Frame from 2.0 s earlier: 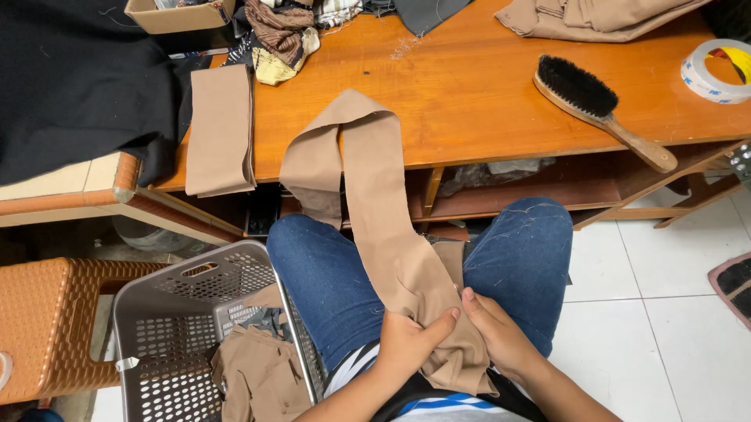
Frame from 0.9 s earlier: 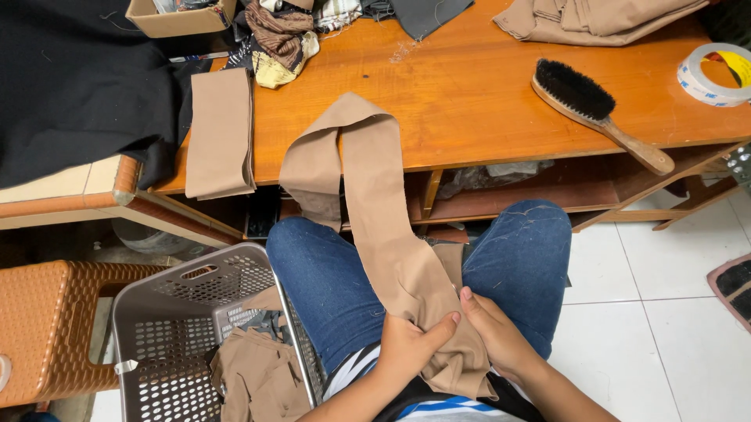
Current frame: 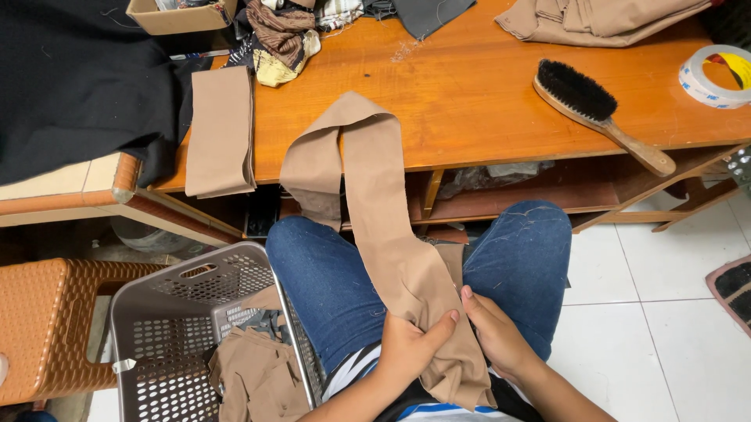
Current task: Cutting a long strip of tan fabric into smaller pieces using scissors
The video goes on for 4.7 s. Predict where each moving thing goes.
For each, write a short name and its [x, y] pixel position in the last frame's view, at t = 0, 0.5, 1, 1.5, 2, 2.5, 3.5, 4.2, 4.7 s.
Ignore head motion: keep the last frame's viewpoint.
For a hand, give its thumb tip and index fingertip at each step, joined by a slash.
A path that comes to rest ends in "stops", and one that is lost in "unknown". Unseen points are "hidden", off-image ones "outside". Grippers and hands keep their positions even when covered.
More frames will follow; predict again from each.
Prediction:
small black scissors (thread snips): hidden hidden [471, 324] [470, 320] [469, 316] [468, 313] [469, 317] [470, 303] [471, 293]
right hand: [464, 287]/[432, 299] [464, 286]/[433, 303] [466, 287]/[464, 317] [463, 286]/[432, 299] [463, 285]/[431, 296] [467, 284]/[443, 302] [466, 286]/[440, 284] [462, 286]/[430, 285] [444, 298]/[445, 302]

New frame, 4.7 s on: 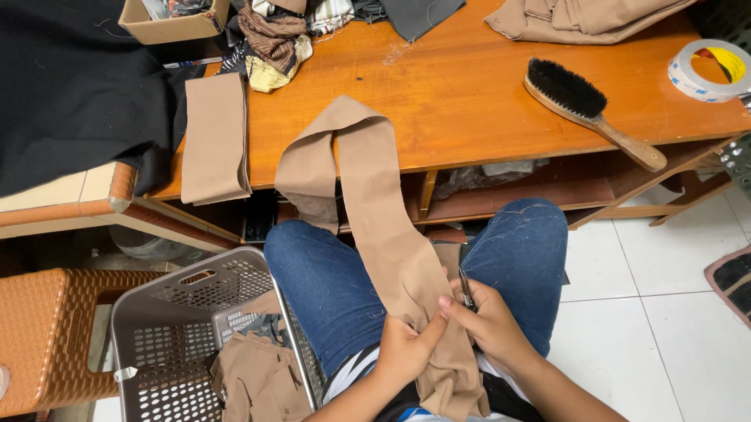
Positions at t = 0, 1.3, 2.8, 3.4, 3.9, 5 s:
small black scissors (thread snips): [467, 292] [468, 322] [470, 314] [490, 311] [479, 280] [465, 306]
left hand: [446, 308]/[442, 275] [449, 314]/[447, 291] [444, 312]/[446, 288] [435, 295]/[428, 266] [438, 301]/[415, 264] [439, 293]/[350, 251]
right hand: [440, 298]/[441, 302] [469, 303]/[443, 293] [450, 320]/[449, 324] [476, 322]/[474, 327] [453, 287]/[454, 292] [470, 293]/[438, 291]

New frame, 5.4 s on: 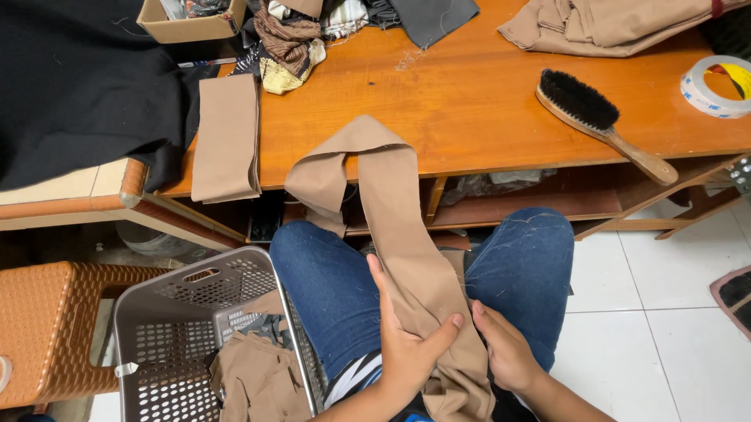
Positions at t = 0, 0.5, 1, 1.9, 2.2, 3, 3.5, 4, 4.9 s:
left hand: [458, 316]/[367, 258] [464, 320]/[377, 258] [464, 320]/[381, 258] [464, 320]/[382, 258] [465, 321]/[383, 260] [467, 325]/[392, 260] [471, 326]/[395, 259] [471, 327]/[395, 260] [435, 319]/[357, 262]
right hand: [476, 303]/[446, 314] [478, 302]/[451, 318] [474, 299]/[443, 308] [473, 298]/[440, 304] [474, 295]/[440, 301] [476, 292]/[447, 298] [476, 290]/[447, 303] [474, 289]/[442, 304] [458, 335]/[449, 327]

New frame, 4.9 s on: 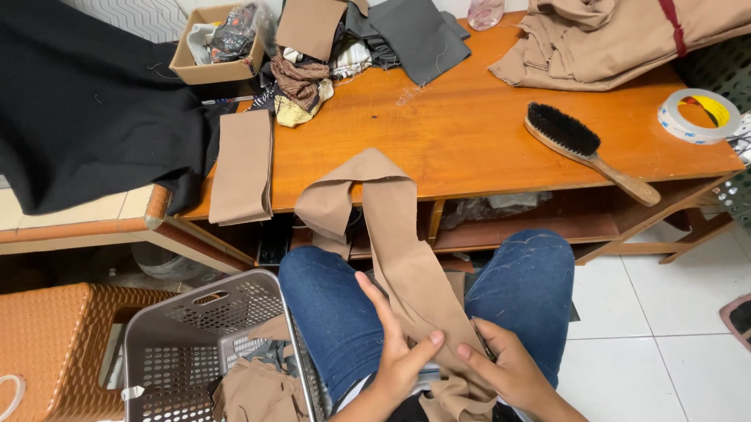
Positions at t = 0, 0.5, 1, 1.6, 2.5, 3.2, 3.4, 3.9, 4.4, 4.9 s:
long tan fabric strip: [414, 281] [413, 284] [443, 266] [415, 268] [461, 281] [420, 303] [426, 306] [434, 307] [443, 311] [416, 321]
small black scissors (thread snips): [483, 341] [496, 353] [613, 330] [526, 331] [519, 335] [511, 340] [509, 343] [475, 381] [501, 349] [507, 347]
left hand: [435, 327]/[362, 275] [396, 255]/[404, 227] [368, 236]/[391, 202] [320, 242]/[352, 203] [366, 266]/[417, 241] [401, 315]/[388, 271] [403, 330]/[402, 257] [395, 294]/[392, 252] [405, 298]/[393, 244] [409, 300]/[416, 260]
right hand: [458, 346]/[450, 340] [476, 378]/[466, 333] [585, 334]/[571, 328] [501, 333]/[500, 296] outside/[708, 366] [471, 335]/[514, 348] [449, 361]/[503, 344] [439, 348]/[472, 371] [450, 383]/[464, 391] [461, 354]/[510, 361]

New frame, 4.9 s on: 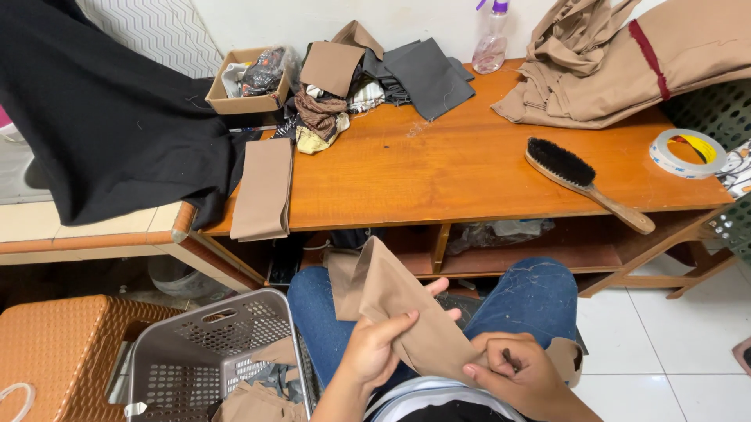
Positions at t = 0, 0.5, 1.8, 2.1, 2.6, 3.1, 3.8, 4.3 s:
small black scissors (thread snips): [510, 360] [514, 357] [474, 367] [474, 369] hidden hidden hidden hidden
left hand: [419, 309]/[425, 275] [433, 335]/[441, 295] [454, 348]/[412, 285] stops
right hand: [467, 367]/[513, 373] [469, 360]/[507, 372] [474, 353]/[452, 385] [473, 355]/[438, 368] [472, 356]/[456, 392] [471, 355]/[449, 380] [469, 354]/[460, 390] [468, 351]/[462, 393]

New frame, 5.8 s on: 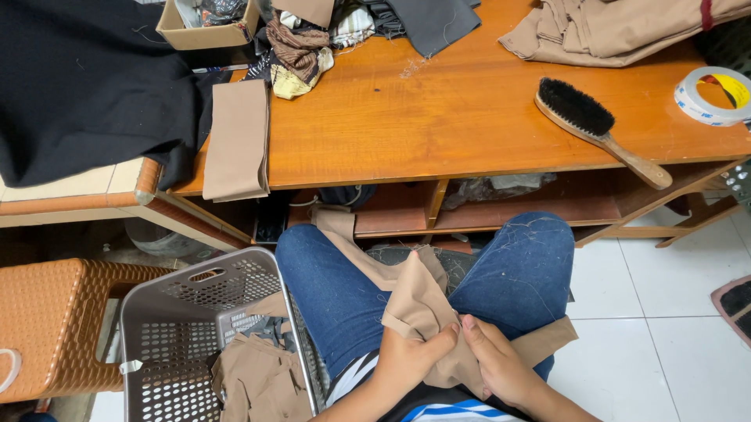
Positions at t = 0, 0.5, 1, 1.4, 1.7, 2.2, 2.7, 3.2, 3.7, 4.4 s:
left hand: [453, 323]/[414, 255] [446, 317]/[441, 282] [453, 321]/[440, 271] [453, 323]/[436, 267] [454, 322]/[445, 277] [458, 321]/[441, 269] [459, 320]/[446, 275] [454, 313]/[437, 266] [458, 319]/[447, 272] [465, 327]/[453, 275]
right hand: [465, 318]/[451, 351] [467, 315]/[457, 353] [467, 313]/[459, 351] [466, 312]/[453, 348] [469, 312]/[461, 348] [468, 311]/[458, 350] [467, 311]/[455, 347] [466, 310]/[457, 344] [470, 308]/[452, 338] [471, 305]/[437, 311]

